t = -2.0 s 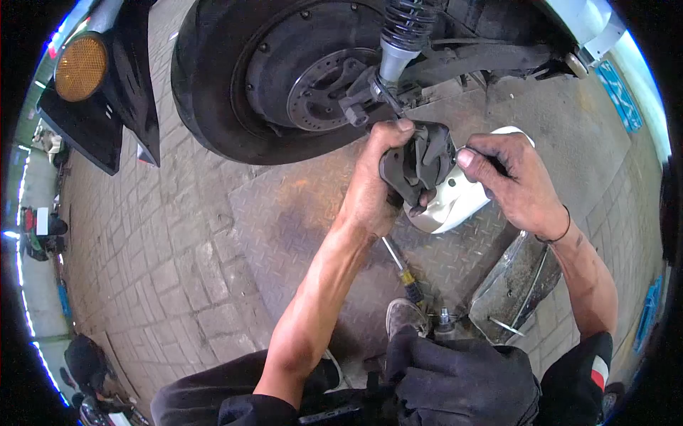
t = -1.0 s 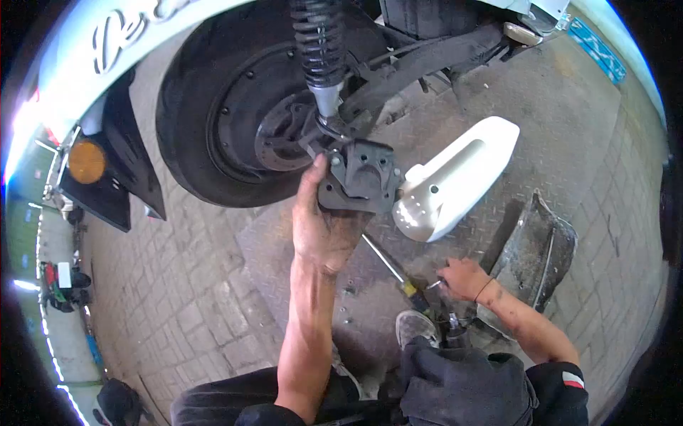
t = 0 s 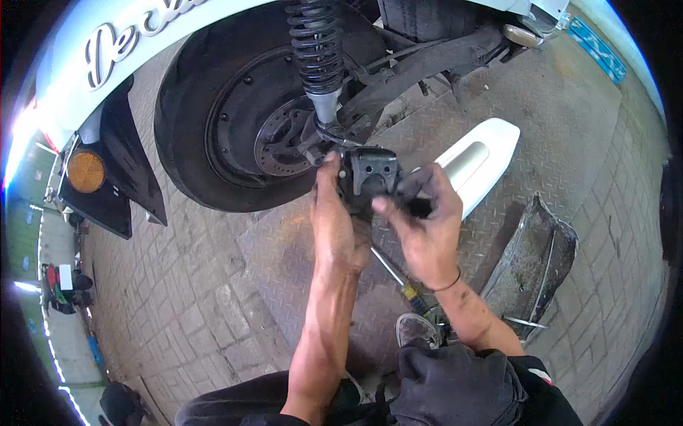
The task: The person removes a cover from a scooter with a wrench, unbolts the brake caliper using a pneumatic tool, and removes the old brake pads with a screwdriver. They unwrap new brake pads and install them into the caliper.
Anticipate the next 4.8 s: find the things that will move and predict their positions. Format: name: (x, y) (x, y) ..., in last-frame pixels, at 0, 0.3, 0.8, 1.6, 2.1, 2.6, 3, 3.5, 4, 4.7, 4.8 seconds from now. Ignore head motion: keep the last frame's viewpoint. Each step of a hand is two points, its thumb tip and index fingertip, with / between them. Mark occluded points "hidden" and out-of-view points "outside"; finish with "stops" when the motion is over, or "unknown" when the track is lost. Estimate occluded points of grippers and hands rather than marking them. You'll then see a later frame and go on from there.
black brake caliper: (369, 179) (365, 177) (355, 167) (366, 167) (368, 166) (380, 151) (379, 144) (331, 174) (321, 195) stops
worn brake pad with tabs: (397, 200) (399, 265) (380, 288) stops
worn grey brake pad: hidden (365, 181) (342, 151) (373, 167) (377, 167) (387, 152) (388, 139) (347, 214) (388, 246) stops
yellow-handled screwdriver: (400, 280) (400, 280) (400, 280) (507, 243) (495, 225) (495, 235) (446, 230) (450, 266) (423, 274) (390, 264) (400, 268)
left hand: (325, 158)/(357, 153) (313, 162)/(350, 148) (290, 173)/(331, 140) (310, 162)/(360, 134) (314, 159)/(369, 138) (337, 146)/(384, 129) (324, 142)/(375, 118) (274, 167)/(345, 136) (279, 185)/(333, 158) (270, 196)/(297, 174) (280, 193)/(295, 173)
right hand: (372, 205)/(402, 191) (411, 263)/(414, 241) (433, 273)/(437, 257) (550, 298)/(555, 251) (542, 269)/(539, 221) (541, 300)/(551, 259) (460, 293)/(469, 267) (450, 299)/(459, 282) (437, 297)/(442, 284) (398, 302)/(394, 288) (421, 298)/(418, 284)

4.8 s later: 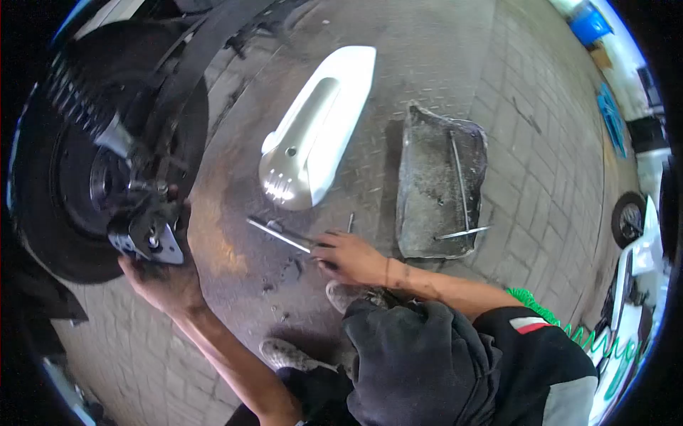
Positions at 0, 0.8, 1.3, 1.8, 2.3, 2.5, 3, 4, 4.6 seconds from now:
worn brake pad with tabs: (291, 271) (291, 271) (284, 256) (276, 236) (445, 159) (459, 184) hidden hidden hidden
worn grey brake pad: (274, 226) (274, 226) (281, 226) (288, 226) (422, 196) hidden hidden hidden hidden
clear plastic wrapper: hidden hidden hidden hidden hidden hidden outside (350, 47) (159, 321)
left hand: (122, 245)/(133, 213) (150, 240)/(145, 220) (154, 262)/(152, 241) (184, 257)/(185, 246) (266, 214)/(263, 209) (330, 121)/(317, 110) outside (359, 77)/(312, 18) (162, 324)/(170, 304)
right hand: (327, 264)/(316, 253) (324, 245)/(314, 238) (273, 228)/(269, 219) (286, 238)/(282, 220) (439, 181)/(434, 160) (423, 98)/(422, 87) outside (374, 41)/(358, 22) (148, 334)/(152, 303)

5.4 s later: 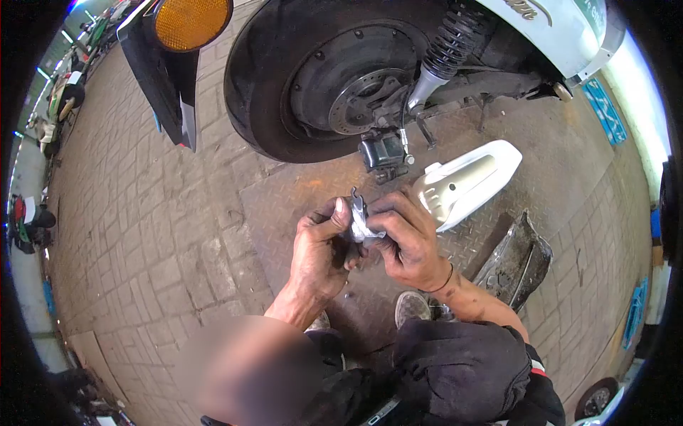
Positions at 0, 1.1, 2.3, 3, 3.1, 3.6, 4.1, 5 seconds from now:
clear plastic wrapper: (361, 220) (351, 255) (377, 228) (370, 224) (372, 222) (303, 187) (372, 213) (380, 224)
left hand: (341, 195)/(359, 211) (335, 201)/(347, 216) (373, 233)/(374, 210) (358, 211)/(373, 205) (354, 204)/(374, 215) (274, 174)/(311, 169) (361, 202)/(375, 208) (361, 213)/(357, 214)
right hand: (374, 239)/(370, 223) (357, 261)/(354, 229) (396, 211)/(380, 212) (371, 218)/(380, 206) (371, 217)/(380, 205) (339, 267)/(337, 253) (385, 216)/(395, 207) (396, 214)/(406, 215)

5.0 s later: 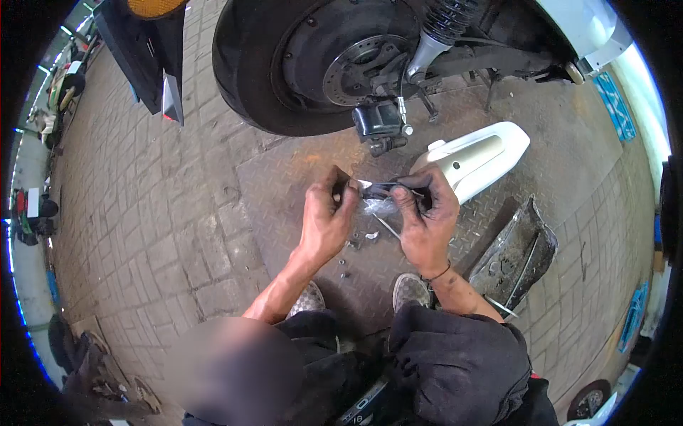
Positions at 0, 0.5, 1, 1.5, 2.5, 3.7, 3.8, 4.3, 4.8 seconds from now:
black brake caliper: (380, 126) (380, 126) (380, 126) (380, 126) (380, 126) (380, 126) (380, 126) (388, 126) (463, 80)
clear plastic wrapper: (372, 198) (377, 186) (377, 197) (378, 194) (377, 232) (506, 278) stops
new grooved brake pad: (381, 191) (394, 180) (409, 182) (467, 167) (507, 210) (392, 248) (391, 248) (385, 262) (383, 263)
new black brake pad: (386, 189) (400, 176) (416, 179) (472, 162) (513, 209) (397, 244) (395, 244) (403, 261) (507, 122)
left hand: (354, 187)/(350, 187) (371, 192)/(370, 176) (388, 210)/(386, 198) (377, 211)/(378, 204) (380, 234)/(385, 229) (339, 152)/(347, 149) (341, 133)/(361, 130) (353, 119)/(379, 108) (416, 67)/(429, 67)
right hand: (391, 187)/(403, 189) (417, 172)/(416, 166) (425, 170)/(418, 154) (489, 146)/(480, 145) (517, 202)/(512, 209) (387, 249)/(396, 243) (386, 249)/(394, 240) (395, 267)/(393, 257) (456, 108)/(481, 73)

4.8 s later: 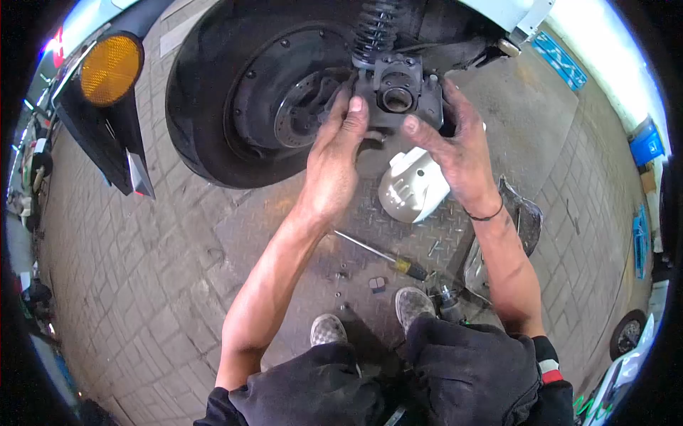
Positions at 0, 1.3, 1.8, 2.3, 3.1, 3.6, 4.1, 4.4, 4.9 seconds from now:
black brake caliper: (398, 96) (407, 114) (416, 112) (414, 116) (411, 117) (411, 116) (414, 120) (408, 122) (402, 125)
new black brake pad: (448, 122) (465, 179) (450, 143) (430, 133) (410, 116) (413, 114) (411, 115) (409, 116) (401, 116)
left hand: (352, 98)/(366, 92) (377, 92)/(411, 87) (380, 84)/(418, 87) (386, 88)/(418, 91) (379, 84)/(416, 89) (381, 81)/(411, 85) (390, 90)/(407, 97) (384, 91)/(407, 98) (379, 95)/(406, 106)
right hand: (395, 127)/(414, 83) (455, 186)/(462, 166) (455, 157)/(472, 148) (446, 155)/(455, 147) (447, 132)/(410, 123) (444, 134)/(413, 115) (424, 125)/(410, 95) (418, 128)/(410, 92) (412, 128)/(407, 94)

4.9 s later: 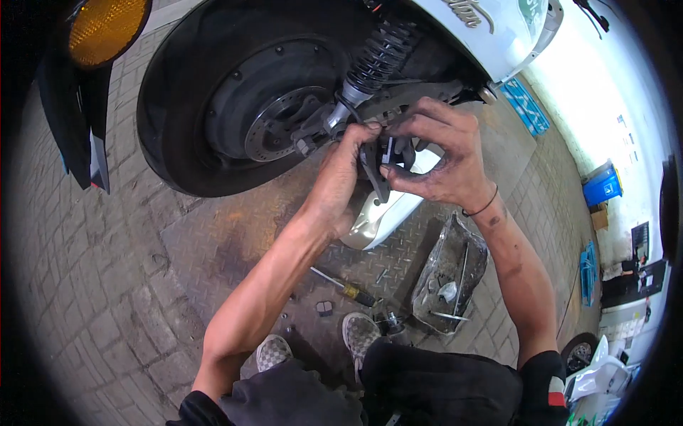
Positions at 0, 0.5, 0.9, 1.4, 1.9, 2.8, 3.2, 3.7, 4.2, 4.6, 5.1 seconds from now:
black brake caliper: (384, 160) (384, 163) (367, 166) (380, 163) (380, 162) (381, 158) (379, 160) (380, 159) (384, 161) (377, 166) (378, 166)
new black brake pad: (388, 152) (389, 156) (373, 160) (382, 158) (380, 157) (380, 161) (379, 162) (381, 161) (387, 163) (382, 167) (384, 168)
left hand: (371, 127)/(392, 142) (373, 132)/(393, 141) (343, 124)/(379, 128) (356, 125)/(389, 129) (359, 123)/(389, 133) (359, 115)/(390, 128) (356, 117)/(385, 130) (362, 116)/(389, 133) (367, 130)/(389, 135) (369, 139)/(387, 146) (369, 141)/(386, 144)
right hand: (396, 165)/(400, 133) (395, 174)/(400, 136) (375, 179)/(374, 136) (391, 184)/(389, 134) (388, 195)/(377, 140) (400, 176)/(367, 135) (399, 179)/(369, 139) (395, 175)/(386, 141) (384, 152)/(387, 115) (385, 154)/(394, 137) (387, 161)/(395, 143)

